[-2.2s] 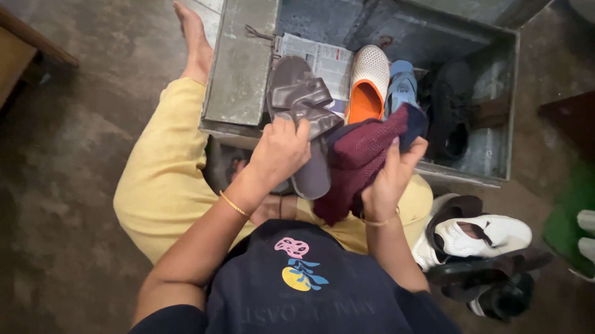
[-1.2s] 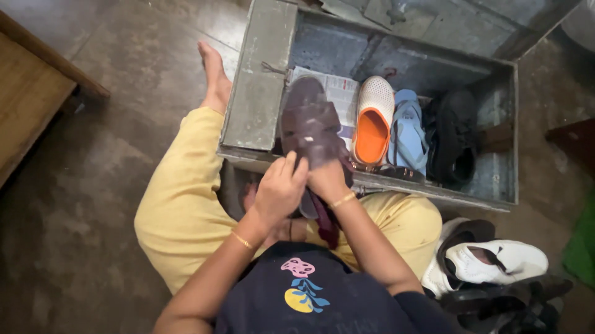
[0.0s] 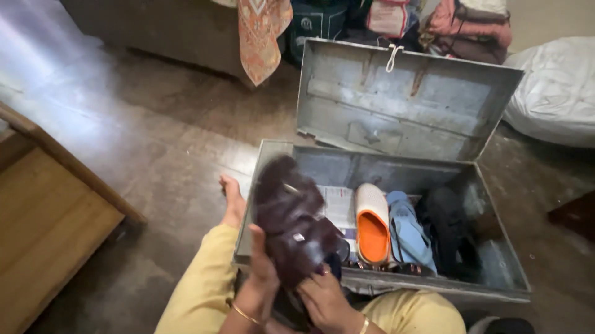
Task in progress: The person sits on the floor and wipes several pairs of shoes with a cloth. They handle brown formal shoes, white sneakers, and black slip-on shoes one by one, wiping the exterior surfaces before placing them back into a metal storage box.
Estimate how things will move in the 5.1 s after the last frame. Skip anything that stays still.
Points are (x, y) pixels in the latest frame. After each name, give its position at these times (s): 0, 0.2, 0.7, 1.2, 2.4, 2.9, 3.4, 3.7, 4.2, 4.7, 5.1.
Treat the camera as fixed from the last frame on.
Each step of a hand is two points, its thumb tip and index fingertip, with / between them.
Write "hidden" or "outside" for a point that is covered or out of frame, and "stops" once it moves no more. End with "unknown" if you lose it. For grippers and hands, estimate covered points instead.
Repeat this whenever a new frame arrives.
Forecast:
dark brown leather sandal: (293, 223) (326, 239) (329, 212) (336, 219) (296, 206) (313, 242) (318, 242) (316, 260) (328, 254) (333, 259) (335, 263)
maroon and navy cloth: (327, 271) (364, 290) (353, 294) (339, 313) (306, 285) (358, 208) (354, 274) (329, 233) (366, 232) (374, 231) (358, 201)
left hand: (247, 228)/(297, 216) (286, 232)/(325, 226) (291, 222)/(331, 217) (306, 236)/(337, 232) (259, 217)/(306, 212) (279, 229)/(326, 257) (282, 226)/(320, 235) (289, 232)/(324, 239) (303, 248)/(334, 256) (306, 257)/(331, 265) (310, 265)/(334, 275)
right hand: (302, 291)/(296, 278) (313, 276)/(308, 252) (325, 274)/(322, 255) (324, 259)/(322, 241) (312, 311)/(297, 300) (360, 234)/(363, 206) (397, 271)/(384, 258) (360, 253)/(351, 236) (393, 239)/(398, 215) (385, 228)/(379, 212) (369, 214)/(363, 194)

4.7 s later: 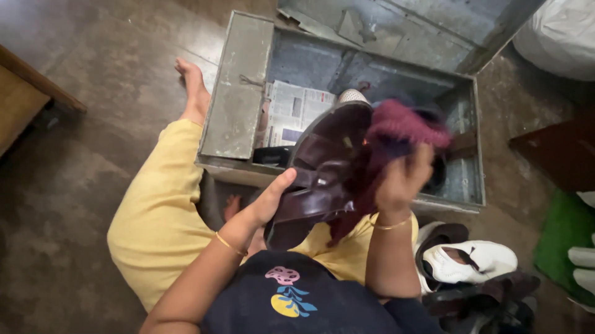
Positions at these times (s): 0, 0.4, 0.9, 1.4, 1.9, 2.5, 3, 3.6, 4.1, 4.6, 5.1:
dark brown leather sandal: (321, 174) (321, 179) (314, 188) (321, 176) (301, 175) (294, 156) (300, 123) (408, 187) (473, 266) (496, 283) (496, 283)
maroon and navy cloth: (390, 148) (362, 112) (324, 95) (375, 127) (299, 121) (315, 129) (279, 233) (294, 217) stops
left hand: (291, 171)/(317, 180) (296, 180)/(320, 190) (299, 182)/(317, 194) (291, 173)/(316, 183) (283, 157)/(316, 157) (263, 132)/(307, 132) (269, 120)/(312, 122) (426, 208)/(416, 175) (448, 325)/(460, 296) (385, 185)/(388, 179) (297, 148)/(302, 139)
right hand: (391, 146)/(390, 126) (369, 129)/(365, 105) (329, 125)/(334, 101) (379, 136)/(382, 128) (317, 158)/(319, 120) (328, 166)/(332, 129) (315, 239)/(308, 216) (449, 224)/(479, 218) (493, 280)/(536, 280) (394, 182)/(396, 171) (297, 165)/(292, 158)

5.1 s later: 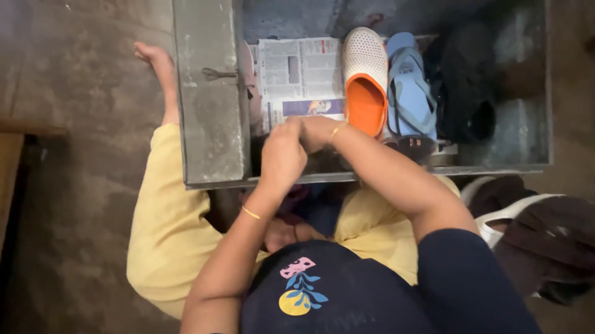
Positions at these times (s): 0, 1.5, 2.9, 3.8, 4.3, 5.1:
maroon and navy cloth: (311, 202) (311, 202) (283, 211) (252, 139) (326, 104) (257, 187)
black thong sandal: hidden (328, 230) (266, 164) (274, 212) (282, 170) (254, 152)
left hand: (293, 139)/(298, 125) (293, 196)/(331, 172) (249, 203)/(277, 186) (248, 200)/(278, 191) (281, 193)/(279, 190) (289, 203)/(266, 186)
right hand: (300, 147)/(293, 138) (374, 211)/(371, 219) (290, 236)/(274, 210) (257, 184)/(255, 152) (323, 138)/(335, 120) (281, 222)/(262, 210)

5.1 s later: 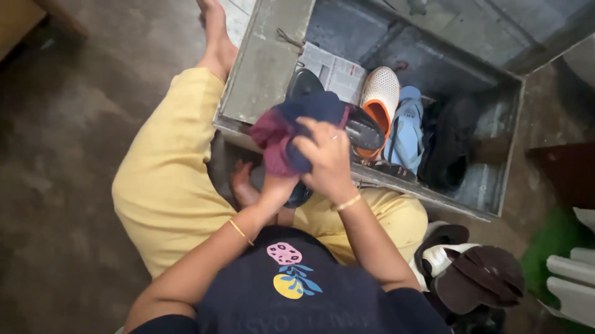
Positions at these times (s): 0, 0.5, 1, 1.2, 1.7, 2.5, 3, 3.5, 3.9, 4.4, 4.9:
maroon and navy cloth: (293, 132) (327, 84) (326, 84) (348, 96) (309, 78) (334, 146) (305, 99) (322, 148) (310, 198) (290, 169) (299, 212)
black thong sandal: (302, 102) (308, 162) (306, 145) (305, 138) (303, 145) (300, 143) (299, 164) (302, 129) (306, 127) (303, 122) (303, 135)
left hand: (307, 160)/(293, 140) (306, 167)/(293, 157) (306, 164)/(298, 154) (303, 166)/(291, 153) (303, 167)/(294, 155) (297, 166)/(295, 160) (288, 161)/(296, 156) (283, 158)/(293, 151) (282, 162)/(293, 154) (265, 168)/(252, 166) (275, 154)/(308, 168)
right hand: (303, 165)/(298, 144) (322, 120)/(323, 94) (319, 90)/(331, 73) (344, 91)/(355, 69) (300, 83)/(310, 71) (338, 151)/(336, 128) (296, 127)/(308, 93) (317, 175)/(324, 154) (301, 216)/(307, 187) (289, 178)/(305, 143) (304, 220)/(302, 201)

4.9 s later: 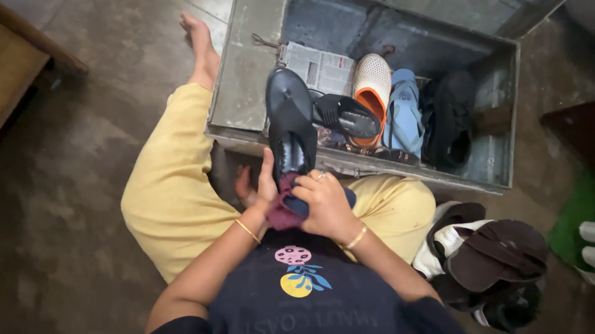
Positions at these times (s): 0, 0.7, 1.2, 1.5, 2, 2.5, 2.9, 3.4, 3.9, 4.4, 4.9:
maroon and navy cloth: (293, 204) (295, 156) (341, 142) (303, 132) (326, 118) (322, 135) (333, 126) (299, 92) (305, 113) (295, 99) (333, 155)
black thong sandal: (291, 128) (293, 107) (289, 134) (280, 143) (290, 137) (291, 137) (290, 133) (290, 140) (286, 141) (287, 143) (290, 136)
left hand: (266, 149)/(300, 159) (267, 157)/(275, 152) (261, 155)/(272, 154) (252, 151)/(271, 150) (286, 152)/(286, 151) (283, 149)/(283, 146) (281, 151)/(282, 141) (284, 153)/(283, 144) (280, 151)/(280, 144) (283, 152)/(279, 139) (282, 153)/(277, 140)
right hand: (300, 212)/(295, 193) (299, 181)/(298, 137) (350, 140)/(355, 123) (317, 132)/(302, 113) (334, 124)/(330, 101) (338, 146)/(329, 125) (333, 108)/(345, 85) (310, 104)/(306, 89) (322, 126)/(308, 110) (314, 110)/(302, 92) (351, 149)/(332, 133)

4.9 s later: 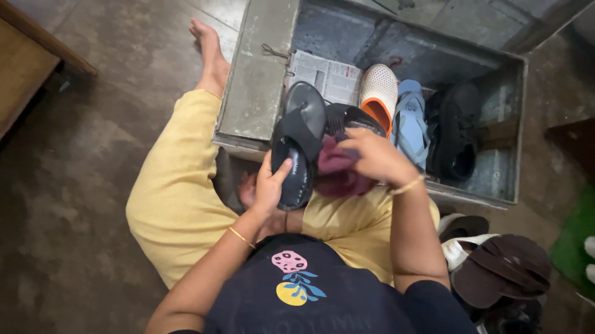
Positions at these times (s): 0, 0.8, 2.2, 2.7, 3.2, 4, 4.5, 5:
maroon and navy cloth: (340, 165) (296, 123) (284, 173) (306, 235) (284, 166) (303, 220) (291, 196) (327, 169)
black thong sandal: (297, 144) (293, 170) (307, 121) (296, 146) (297, 117) (294, 145) (293, 134) (330, 108)
left hand: (289, 161)/(285, 148) (291, 164)/(288, 151) (257, 146)/(295, 145) (258, 143)/(301, 144) (267, 149)/(286, 136) (264, 141)/(300, 142) (261, 141)/(298, 146) (322, 177)/(300, 148)
right hand: (358, 159)/(341, 143) (288, 140)/(290, 90) (278, 177)/(280, 156) (324, 251)/(307, 233) (290, 200)/(281, 175) (324, 233)/(310, 213) (303, 227)/(301, 209) (333, 204)/(331, 177)

